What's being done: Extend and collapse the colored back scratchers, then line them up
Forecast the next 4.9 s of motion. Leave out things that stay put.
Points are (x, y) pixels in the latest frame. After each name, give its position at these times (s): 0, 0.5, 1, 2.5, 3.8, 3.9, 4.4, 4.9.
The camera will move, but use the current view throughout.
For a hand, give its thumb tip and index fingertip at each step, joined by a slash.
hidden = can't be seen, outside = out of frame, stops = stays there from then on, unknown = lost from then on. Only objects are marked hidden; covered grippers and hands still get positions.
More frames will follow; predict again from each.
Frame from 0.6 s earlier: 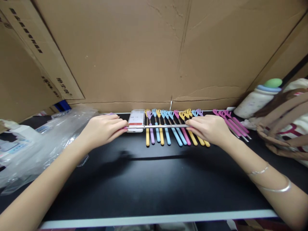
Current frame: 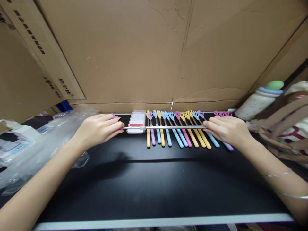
pink telescopic back scratcher: (165, 127) (167, 129) (170, 124) (166, 126) (167, 139) (167, 137) (170, 135) (167, 129)
left hand: (123, 128)/(119, 128) (113, 131)/(108, 131) (99, 125)/(94, 126) (106, 127)/(106, 126) (127, 141)/(127, 139) (126, 139)/(126, 136) (121, 131)/(118, 130) (113, 122)/(113, 124)
right hand: (202, 128)/(206, 127) (214, 130)/(218, 128) (230, 124)/(233, 122) (226, 128)/(222, 127) (205, 143)/(202, 139) (207, 142)/(204, 137) (213, 136)/(214, 134) (218, 129)/(216, 129)

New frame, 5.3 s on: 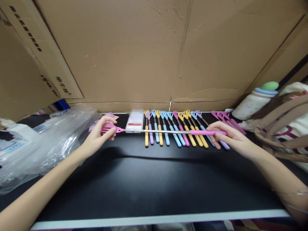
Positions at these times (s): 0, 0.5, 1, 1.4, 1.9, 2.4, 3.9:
pink telescopic back scratcher: (164, 132) (163, 139) (165, 148) (162, 148) (162, 146) (163, 150) (166, 133)
left hand: (116, 127)/(115, 124) (127, 142)/(126, 135) (136, 152)/(139, 146) (134, 148)/(137, 146) (145, 144)/(144, 145) (150, 149)/(144, 150) (102, 135)/(96, 136)
right hand: (216, 133)/(209, 132) (203, 142)/(194, 141) (194, 150)/(184, 146) (185, 150)/(180, 146) (172, 147)/(168, 144) (170, 150)/(175, 151) (229, 133)/(228, 131)

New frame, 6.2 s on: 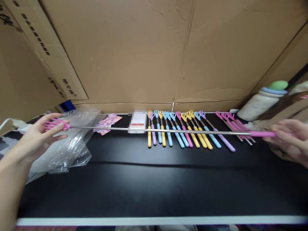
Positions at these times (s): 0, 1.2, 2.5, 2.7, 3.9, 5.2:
pink telescopic back scratcher: (166, 131) (172, 131) (170, 136) (170, 143) (168, 153) (164, 140)
left hand: (68, 125)/(63, 117) (82, 125)/(84, 125) (111, 138)/(107, 133) (126, 146)/(123, 140) (154, 153)/(151, 152) (120, 140)/(117, 142)

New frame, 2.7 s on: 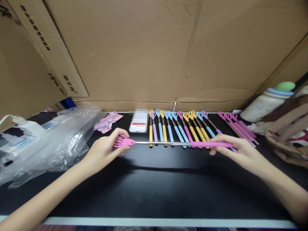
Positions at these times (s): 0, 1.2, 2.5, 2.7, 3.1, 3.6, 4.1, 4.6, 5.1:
pink telescopic back scratcher: (172, 144) (169, 154) (167, 141) (168, 134) (171, 132) (173, 128) (170, 130) stops
left hand: (127, 146)/(125, 140) (156, 153)/(152, 153) (122, 140)/(118, 141) (112, 134)/(110, 136) (103, 131)/(99, 132) (88, 126)/(87, 126) (92, 130)/(95, 126) (92, 128)/(93, 125) (88, 129)/(81, 125)
right hand: (215, 147)/(210, 147) (179, 153)/(176, 154) (209, 138)/(206, 141) (220, 133)/(221, 136) (238, 132)/(237, 133) unknown

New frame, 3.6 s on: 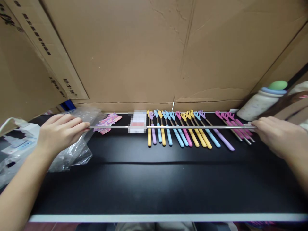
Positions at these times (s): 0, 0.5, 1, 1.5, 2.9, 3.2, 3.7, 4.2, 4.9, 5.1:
left hand: (88, 126)/(87, 127) (92, 130)/(95, 127) (92, 129)/(93, 126) (89, 130)/(82, 125) (78, 121)/(78, 116) (77, 120)/(78, 114) (82, 120)/(82, 116) (82, 120)/(85, 120) (79, 119)/(82, 119) (105, 128)/(104, 124)

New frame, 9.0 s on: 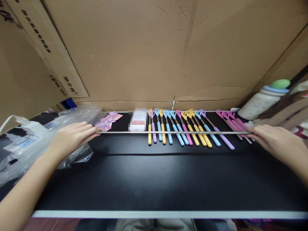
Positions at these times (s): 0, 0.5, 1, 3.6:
left hand: (98, 134)/(97, 132) (96, 133)/(96, 129) (94, 132)/(94, 130) (87, 130)/(87, 128)
right hand: (249, 137)/(250, 135) (248, 138)/(244, 132) (249, 139)/(245, 134) (263, 136)/(263, 133)

